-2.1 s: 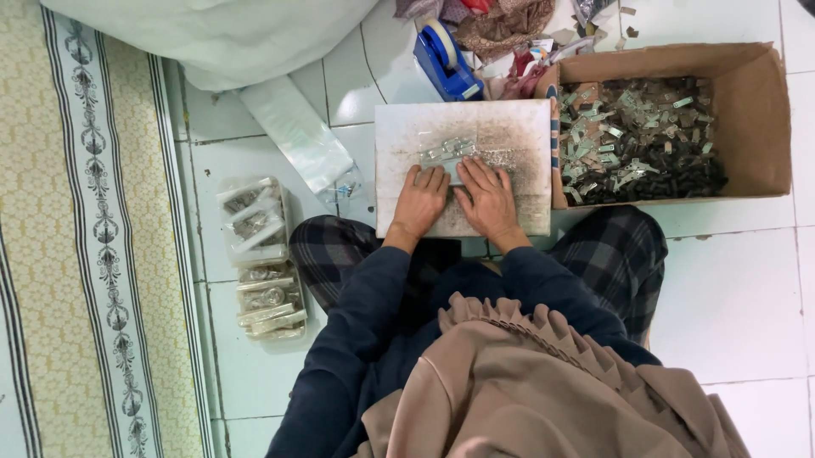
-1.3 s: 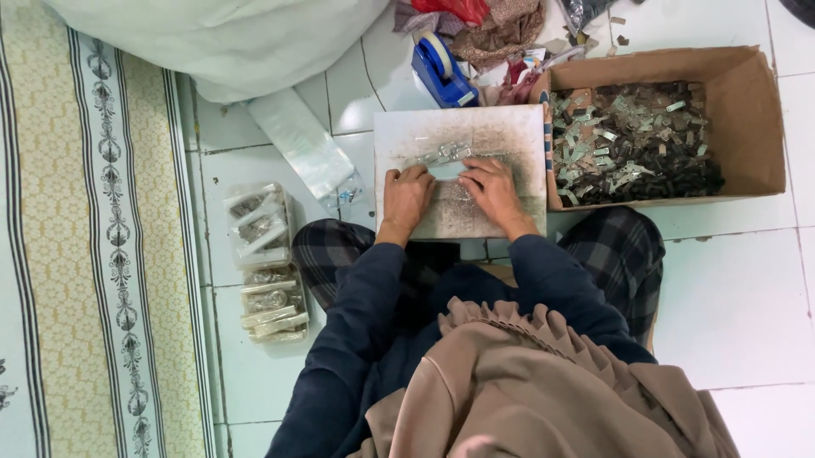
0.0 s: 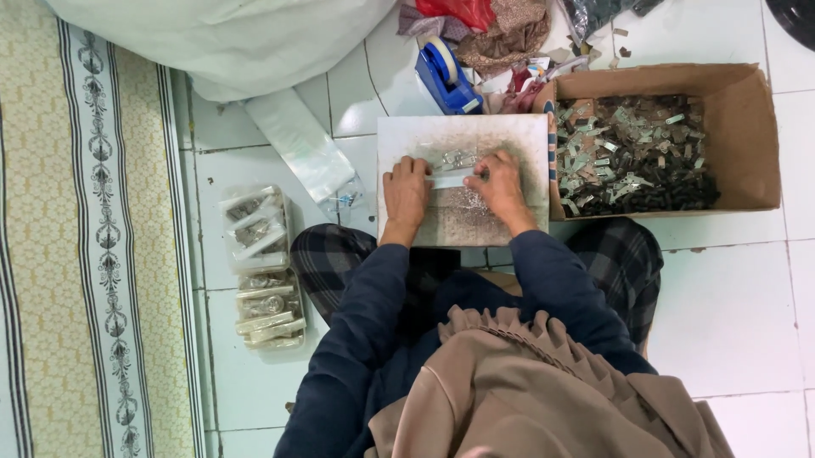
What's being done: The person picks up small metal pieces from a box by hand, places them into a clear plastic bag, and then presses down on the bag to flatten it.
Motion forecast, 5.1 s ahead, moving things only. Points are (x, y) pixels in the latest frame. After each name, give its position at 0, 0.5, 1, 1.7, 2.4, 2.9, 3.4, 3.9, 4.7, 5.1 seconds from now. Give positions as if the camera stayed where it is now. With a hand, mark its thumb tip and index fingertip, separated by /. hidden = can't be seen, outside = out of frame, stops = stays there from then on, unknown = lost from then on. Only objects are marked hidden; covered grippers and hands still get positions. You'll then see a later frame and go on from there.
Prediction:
left hand: (431, 183)/(425, 172) (430, 183)/(441, 180) (443, 190)/(443, 179) (441, 185)/(441, 179) (434, 181)/(437, 178) (426, 179)/(432, 168) (430, 179)/(438, 172) (435, 184)/(434, 175) (433, 181)/(427, 172) (433, 180)/(448, 173)
right hand: (465, 182)/(478, 174) (473, 176)/(472, 171) (460, 186)/(448, 170) (470, 186)/(472, 173) (476, 173)/(480, 169) (475, 172)/(483, 171) (479, 175)/(480, 169) (475, 177)/(476, 167) (473, 169)/(483, 167) (474, 168)/(485, 166)

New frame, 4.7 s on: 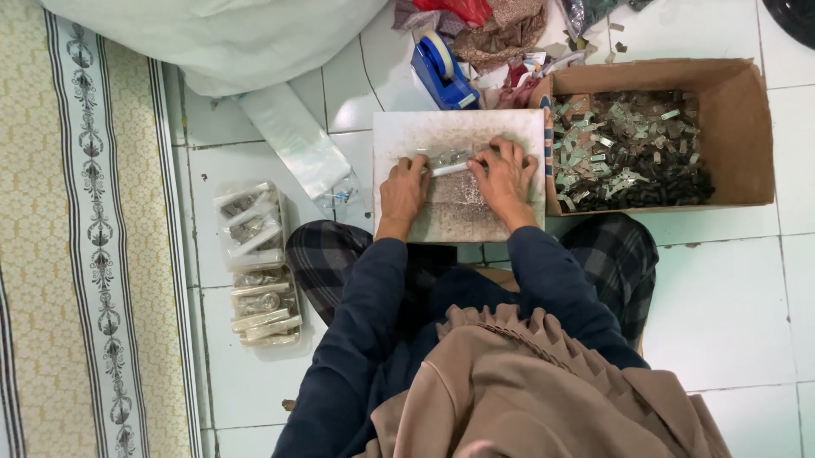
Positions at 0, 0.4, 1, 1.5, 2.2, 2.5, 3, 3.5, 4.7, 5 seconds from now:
left hand: (429, 175)/(422, 166) (429, 173)/(444, 167) (427, 179)/(444, 171) (428, 177)/(445, 168) stops
right hand: (469, 162)/(479, 160) (470, 161)/(481, 160) (475, 98)/(478, 94) (469, 95)/(471, 93) (475, 95)/(487, 95) (477, 105)/(490, 103) (489, 98)/(495, 98) (501, 83)/(506, 81) (456, 159)/(462, 151) (455, 157)/(470, 139)

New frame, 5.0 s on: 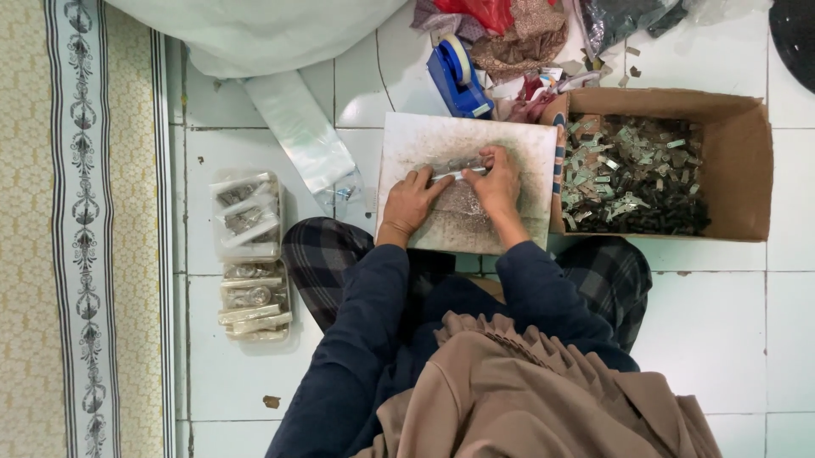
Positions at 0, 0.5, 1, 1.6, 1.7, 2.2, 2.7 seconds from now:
clear plastic bag of metal pieces: (458, 170) (458, 172) (456, 171) (464, 199) (464, 201) (456, 195) (293, 211)
left hand: (437, 183)/(451, 176) (438, 183)/(452, 175) (440, 182)/(443, 173) (446, 192)/(447, 192) (451, 192)/(443, 190) (440, 201)/(435, 192) (277, 220)/(264, 207)
right hand: (463, 171)/(480, 155) (470, 163)/(483, 156) (468, 178)/(466, 167) (482, 189)/(479, 184) (480, 190)/(482, 182) (475, 190)/(482, 171) (323, 208)/(315, 191)

